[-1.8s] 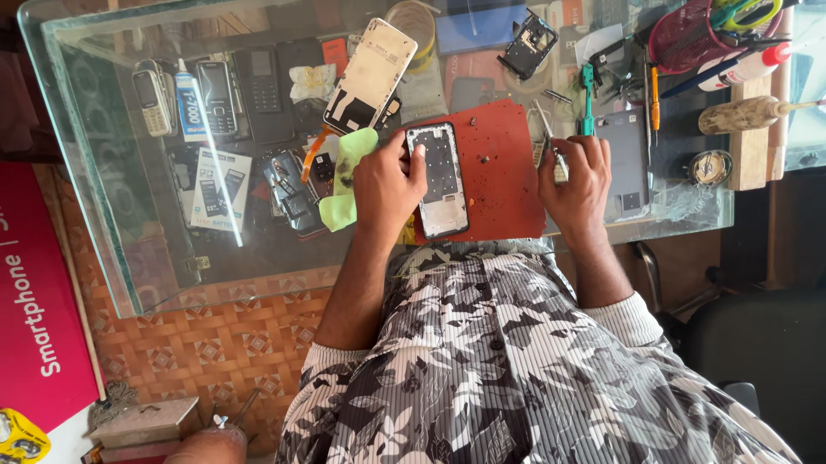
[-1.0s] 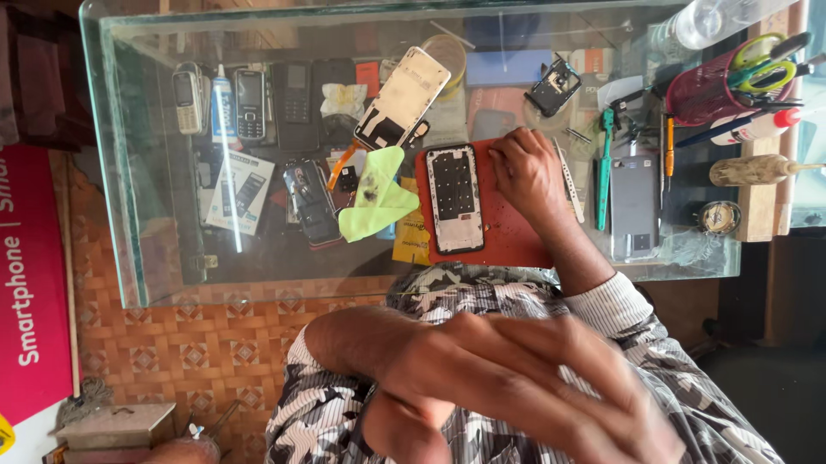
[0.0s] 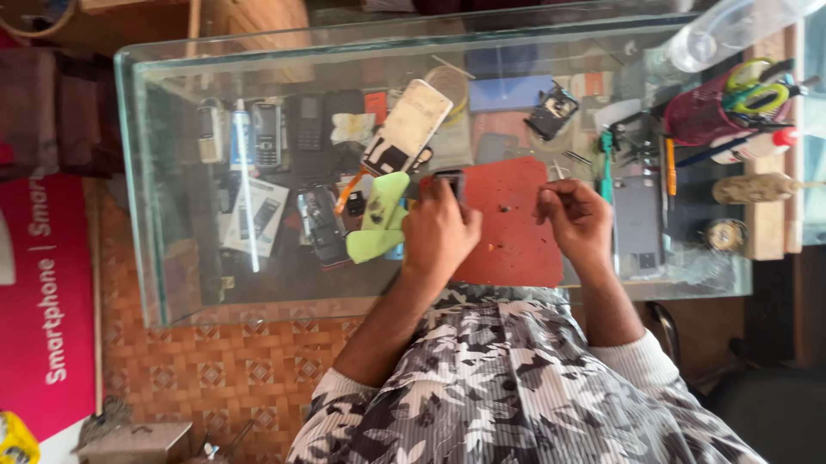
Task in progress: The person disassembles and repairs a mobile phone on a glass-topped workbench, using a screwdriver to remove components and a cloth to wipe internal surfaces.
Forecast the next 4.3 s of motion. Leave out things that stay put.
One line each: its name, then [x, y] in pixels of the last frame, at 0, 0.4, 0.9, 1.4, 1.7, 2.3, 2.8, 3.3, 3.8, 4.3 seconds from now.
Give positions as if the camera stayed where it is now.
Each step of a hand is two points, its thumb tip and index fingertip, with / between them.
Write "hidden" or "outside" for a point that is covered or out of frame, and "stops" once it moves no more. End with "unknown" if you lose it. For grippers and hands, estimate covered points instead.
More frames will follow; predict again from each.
opened smartphone chassis: [448, 206] [467, 225] [498, 247] [505, 255] [505, 256] [507, 256] [511, 260] [517, 258] stops
left hand: [463, 208]/[442, 185] [458, 200]/[463, 174] [483, 221]/[490, 188] [493, 228]/[502, 196] [493, 228]/[501, 196] [494, 228]/[504, 202] [491, 227]/[502, 210] [499, 234]/[509, 213] stops
right hand: [542, 193]/[540, 190] [536, 206]/[532, 198] [519, 215]/[525, 205] [504, 222]/[508, 209] [502, 224]/[508, 213] [504, 227]/[506, 218] [515, 225]/[528, 188] [516, 230]/[533, 207] [515, 229]/[532, 207] [518, 225]/[534, 200]

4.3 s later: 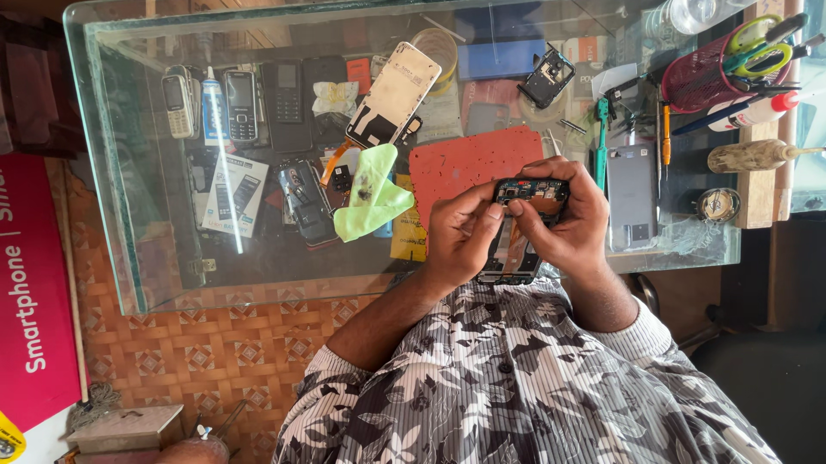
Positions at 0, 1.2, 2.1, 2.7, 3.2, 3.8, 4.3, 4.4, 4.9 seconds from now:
opened smartphone chassis: [520, 232] [463, 226] [482, 226] [492, 233] [495, 235] [503, 242] stops
left hand: [496, 208]/[511, 185] [453, 203]/[448, 155] [472, 205]/[468, 148] [483, 204]/[479, 147] [491, 208]/[486, 153] [499, 210]/[497, 172] stops
right hand: [516, 201]/[533, 174] [504, 189]/[507, 179] [537, 186]/[538, 181] [501, 204]/[497, 197] [506, 203]/[508, 195] [519, 202]/[534, 175] [513, 200]/[523, 181] stops

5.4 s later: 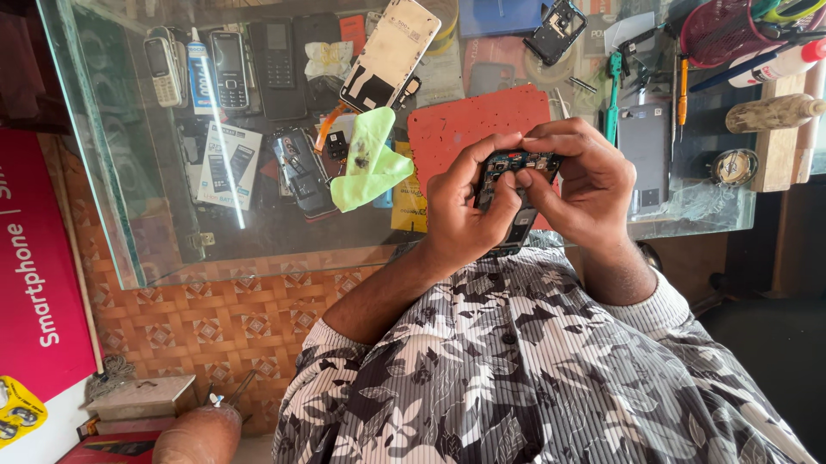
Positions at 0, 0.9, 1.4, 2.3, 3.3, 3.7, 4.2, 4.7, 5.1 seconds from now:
opened smartphone chassis: [511, 204] [528, 193] [528, 194] [518, 196] [535, 189] [532, 191] [533, 191] [536, 196] [515, 188]
left hand: [512, 177]/[511, 136] [527, 188]/[530, 132] [522, 183]/[526, 133] [513, 181]/[517, 147] [530, 186]/[540, 142] [527, 188]/[532, 156] [531, 186]/[538, 157] [532, 190]/[545, 145] [511, 155]/[516, 109]
right hand: [523, 174]/[530, 143] [542, 169]/[550, 142] [534, 173]/[548, 140] [522, 174]/[526, 146] [542, 174]/[558, 147] [534, 183]/[553, 154] [535, 180]/[552, 156] [541, 177]/[558, 148] [523, 151]/[541, 123]

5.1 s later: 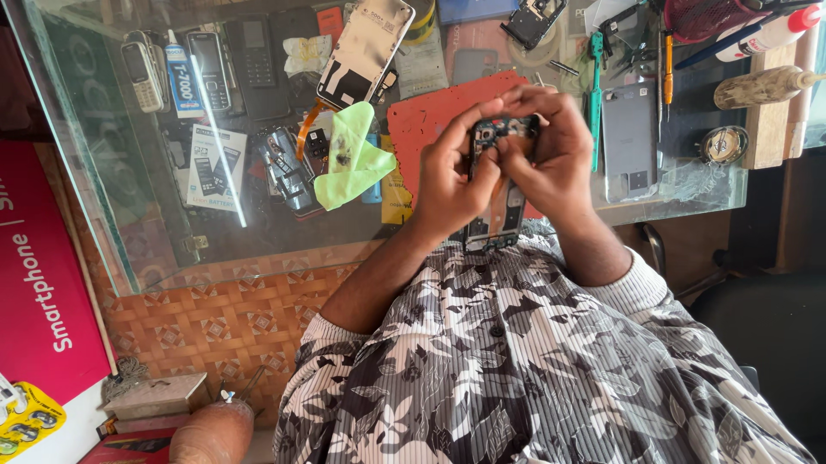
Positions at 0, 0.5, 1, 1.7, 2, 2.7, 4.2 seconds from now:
opened smartphone chassis: [499, 182] [489, 172] [492, 172] [493, 167] [497, 161] [503, 160] [505, 169]
left hand: [494, 149]/[496, 102] [482, 138]/[483, 96] [487, 140]/[486, 94] [486, 139]/[483, 96] [486, 135]/[478, 91] [490, 141]/[483, 91] [505, 147]/[499, 102]
right hand: [506, 143]/[521, 115] [494, 133]/[487, 121] [498, 136]/[493, 112] [508, 120]/[512, 116] [530, 121]/[536, 112] [503, 133]/[503, 121] [512, 133]/[517, 108]

